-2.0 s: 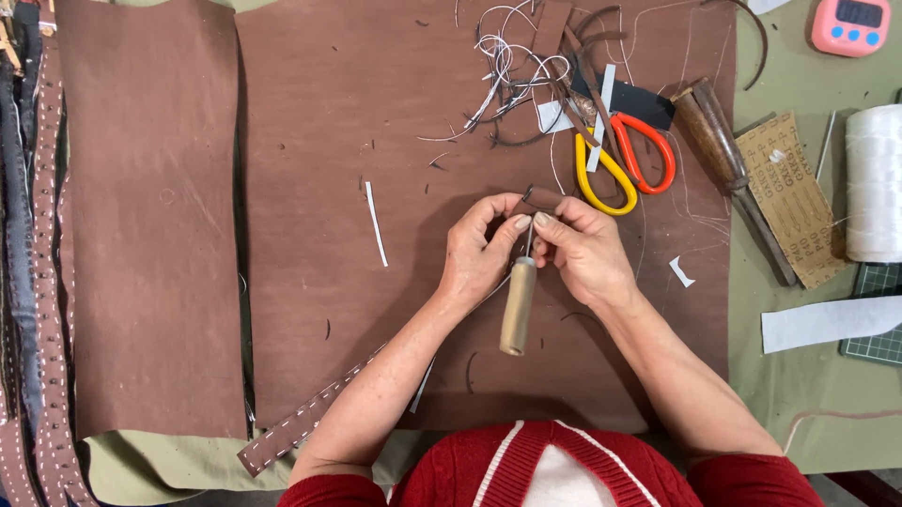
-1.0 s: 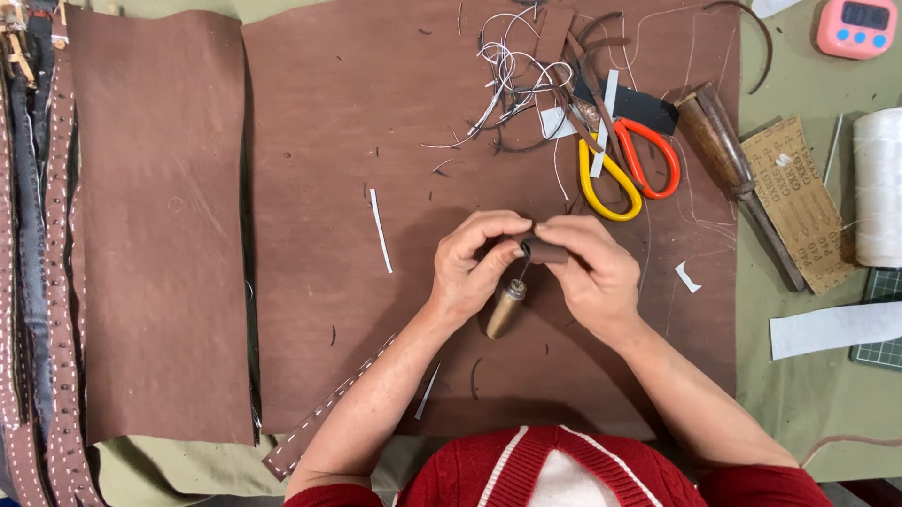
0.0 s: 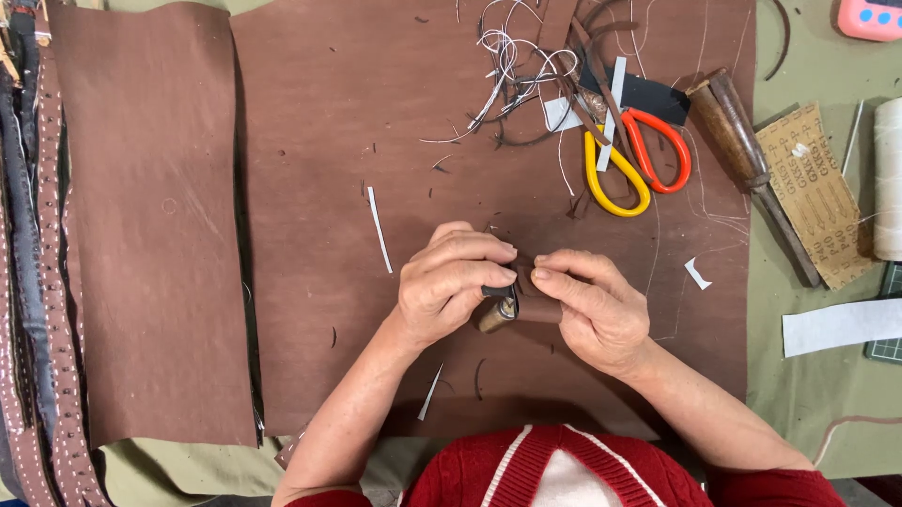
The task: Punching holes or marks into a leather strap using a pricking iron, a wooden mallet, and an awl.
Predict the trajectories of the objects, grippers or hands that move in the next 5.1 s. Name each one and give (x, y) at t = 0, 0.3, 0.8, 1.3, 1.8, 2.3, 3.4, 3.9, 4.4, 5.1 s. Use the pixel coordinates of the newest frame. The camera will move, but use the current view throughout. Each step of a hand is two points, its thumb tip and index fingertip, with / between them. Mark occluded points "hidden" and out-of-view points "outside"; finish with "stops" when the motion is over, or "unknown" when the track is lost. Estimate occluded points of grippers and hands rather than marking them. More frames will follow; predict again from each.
wooden-handled awl: (500, 313) (501, 317) (498, 319) (493, 310) (496, 307) (493, 311) (487, 335) (489, 324) (482, 344) (492, 331)
brown leather strap with white stitching: (536, 304) (537, 306) (531, 301) (530, 292) (529, 293) (530, 293) (447, 347) (398, 328) stops
left hand: (498, 285)/(509, 279) (496, 287)/(511, 293) (492, 287)/(505, 289) (503, 278)/(499, 268) (508, 279)/(515, 271) (503, 277)/(512, 272) (512, 257)/(500, 206) (514, 249)/(512, 233) (512, 250)/(514, 241) (518, 256)/(511, 241)
right hand: (561, 277)/(539, 274) (554, 280)/(536, 274) (550, 278)/(531, 268) (549, 277)/(531, 265) (550, 276)/(530, 263) (561, 282)/(535, 266) (560, 262)/(538, 241) (536, 266)/(531, 235) (538, 262)/(530, 247) (545, 266)/(537, 251)

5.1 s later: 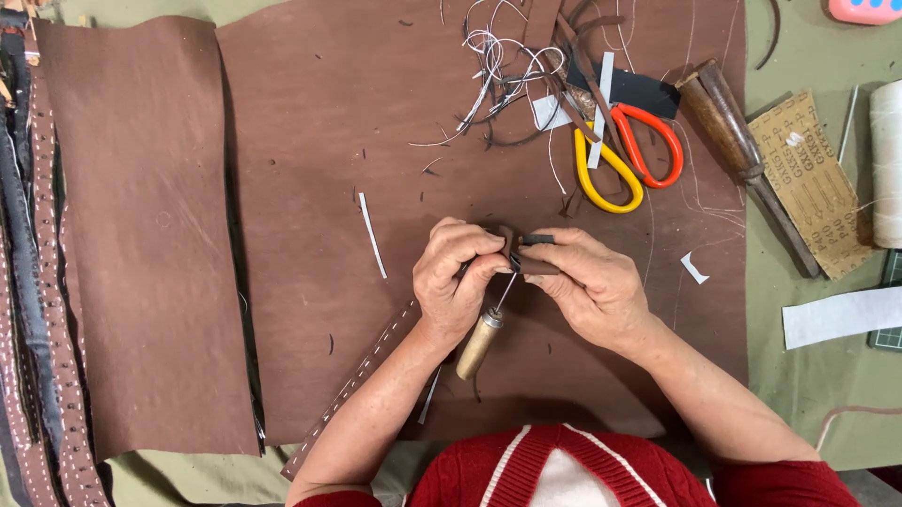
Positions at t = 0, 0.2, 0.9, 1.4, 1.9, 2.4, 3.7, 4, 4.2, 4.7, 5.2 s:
wooden-handled awl: (483, 334) (490, 333) (496, 320) (495, 322) (492, 322) (491, 326) (495, 325) (502, 341) (510, 345) (422, 290) (529, 304)
brown leather strap with white stitching: (390, 338) (393, 338) (390, 337) (393, 329) (389, 332) (382, 340) (386, 335) (389, 334) (392, 331) (394, 351) (450, 286)
left hand: (507, 257)/(500, 243) (508, 259)/(506, 240) (498, 280)/(509, 260) (509, 288)/(517, 272) (510, 288)/(515, 261) (515, 289)/(513, 266) (519, 274)/(517, 252) (523, 259)/(517, 243) (529, 251)/(523, 232) (476, 220)/(468, 188) (496, 212)/(494, 194)
right hand: (534, 267)/(525, 251) (533, 266)/(527, 250) (553, 261)/(544, 218) (540, 270)/(532, 253) (536, 284)/(528, 268) (539, 278)/(527, 271) (545, 259)/(531, 255) (531, 275)/(530, 230) (535, 240)/(532, 220) (563, 216)/(569, 179) (496, 266)/(487, 211)

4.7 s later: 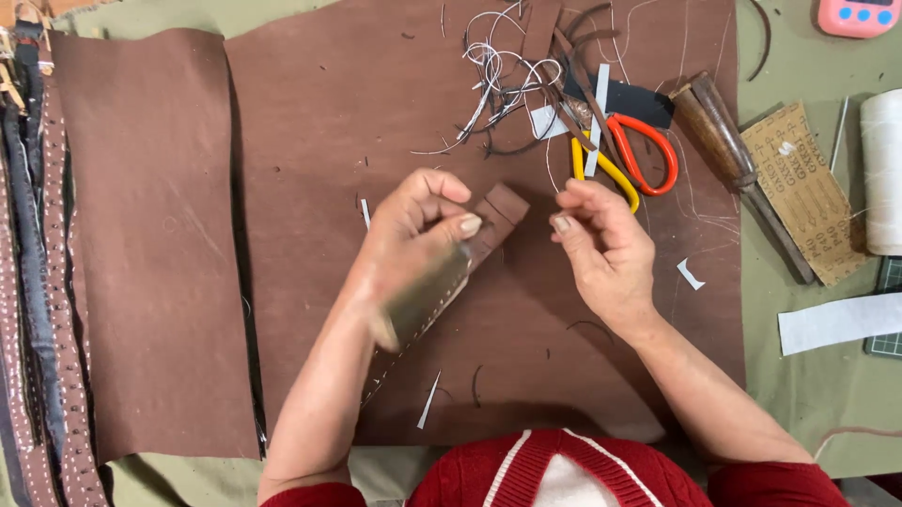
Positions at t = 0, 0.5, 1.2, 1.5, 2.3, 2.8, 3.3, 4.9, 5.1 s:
wooden-handled awl: (423, 293) (528, 306) (526, 259) (512, 198) (512, 175) (506, 178) (510, 177) (507, 187) (504, 182)
brown leather strap with white stitching: (395, 352) (450, 289) (287, 467) (387, 336) (396, 327) (392, 334) (392, 332) (388, 339) (393, 329)
dark wooden mallet: (733, 166) (733, 166) (733, 166) (733, 166) (733, 166) (715, 133) (533, 185) (500, 174) (604, 116)
left hand: (476, 224)/(468, 193) (496, 217)/(494, 200) (491, 215)/(489, 202) (492, 215)/(491, 200) (516, 203)/(503, 170) (517, 206)/(507, 178) (516, 206)/(512, 187) stops
right hand: (561, 220)/(566, 185) (496, 269)/(487, 214) (508, 262)/(496, 228) (495, 214)/(492, 188) (504, 204)/(505, 169) (708, 150)/(746, 133) (607, 192)/(599, 95) (591, 205)/(565, 143) (619, 175)/(632, 62)

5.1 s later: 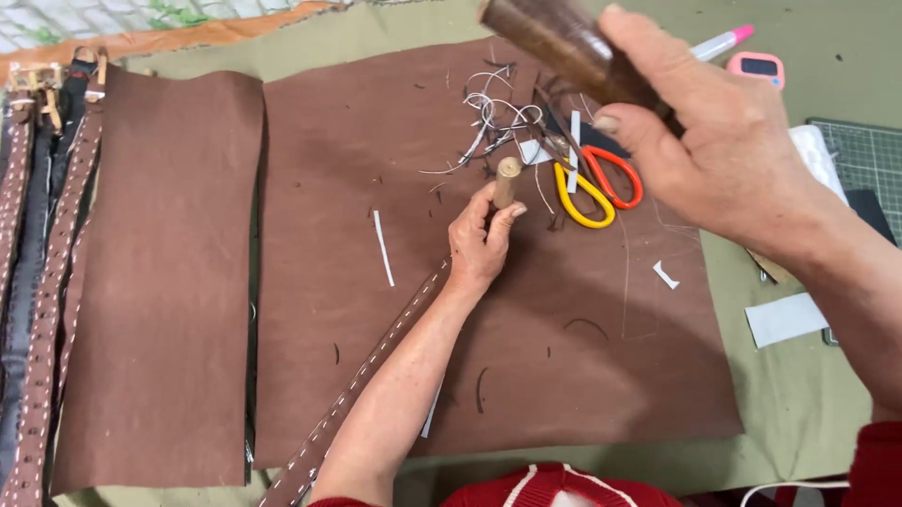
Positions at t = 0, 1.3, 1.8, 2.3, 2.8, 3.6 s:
brown leather strap with white stitching: (403, 323) (407, 318) (405, 321) (410, 313) (416, 303) (405, 309)
dark wooden mallet: (599, 63) (710, 14) (820, 34) (634, 166) (693, 171) (693, 171)
right hand: (612, 111)/(618, 13) (667, 95)/(686, 37) (634, 102)/(637, 91) (668, 170)/(680, 146) (781, 123)/(780, 82) (727, 89)/(730, 50)

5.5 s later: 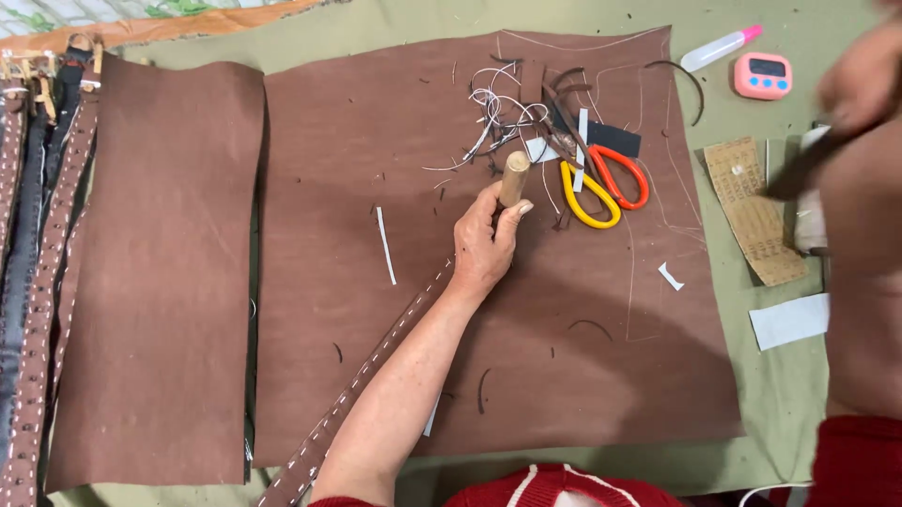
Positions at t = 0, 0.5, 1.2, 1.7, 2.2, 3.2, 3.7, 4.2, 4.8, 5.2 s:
wooden-handled awl: (513, 179) (516, 179) (510, 181) (523, 194) (515, 201) (522, 174) (524, 173) (525, 177) (530, 181) (546, 208)
brown leather strap with white stitching: (403, 325) (407, 322) (406, 328) (405, 329) (398, 338) (287, 489) (289, 486) (287, 488) (297, 482) (297, 472)
dark wooden mallet: (817, 152) (538, 97) (593, 132) (549, 156) (498, 138) (790, 32) (644, 105) (549, 154) (677, 149) (690, 183)
left hand: (522, 206)/(516, 193) (525, 204)/(518, 190) (523, 205)/(515, 199) (518, 210)/(518, 202) (531, 212)/(518, 195) (527, 192)/(520, 168) (532, 191)/(524, 173) (530, 190)/(525, 174) (536, 194)/(532, 179) (509, 212)/(498, 182)
right hand: (691, 182)/(697, 182) (690, 105)/(679, 110) (613, 180)/(619, 101) (619, 196)/(579, 139) (506, 176)/(513, 137) (802, 98)/(815, 79) (737, 137)/(740, 106) (630, 178)/(611, 131) (641, 199)/(662, 155) (538, 204)/(530, 185)

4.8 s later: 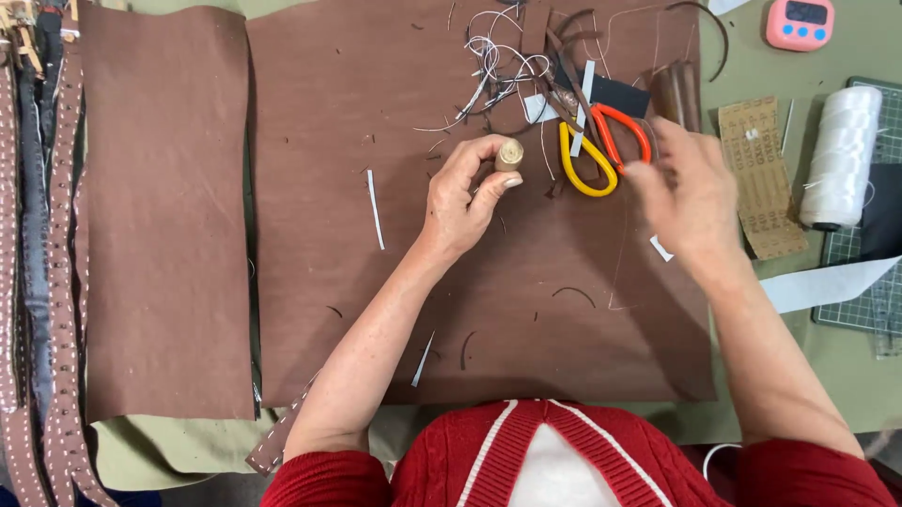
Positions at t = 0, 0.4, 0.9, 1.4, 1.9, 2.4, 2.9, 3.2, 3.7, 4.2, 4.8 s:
wooden-handled awl: (509, 156) (525, 184) (544, 217) (553, 263) (555, 255) (560, 294) (583, 311) (575, 308) (564, 314) (566, 304) (555, 269)
brown leather strap with white stitching: (282, 435) (288, 420) (286, 425) (392, 306) (389, 308) (394, 313) (383, 338) (383, 337) (389, 321) (392, 320) (437, 334)
dark wooden mallet: (679, 113) (689, 150) stops
left hand: (514, 171)/(512, 153) (493, 182)/(482, 149) (498, 203)/(488, 182) (509, 214)/(502, 186) (514, 218)/(511, 197) (516, 260)/(525, 255) (513, 296)/(512, 274) (515, 283)/(516, 273) (497, 270)/(507, 267) (525, 261)/(511, 236) (510, 240)/(505, 225)
right hand: (631, 170)/(658, 124) (514, 183)/(506, 164) (551, 241)/(548, 229) (552, 263)/(533, 253) (546, 273)/(547, 237) (563, 301)/(547, 291) (561, 323)/(553, 293) (559, 324)/(552, 297) (568, 326)/(546, 308) (572, 304)/(540, 284) (563, 287)/(551, 249)

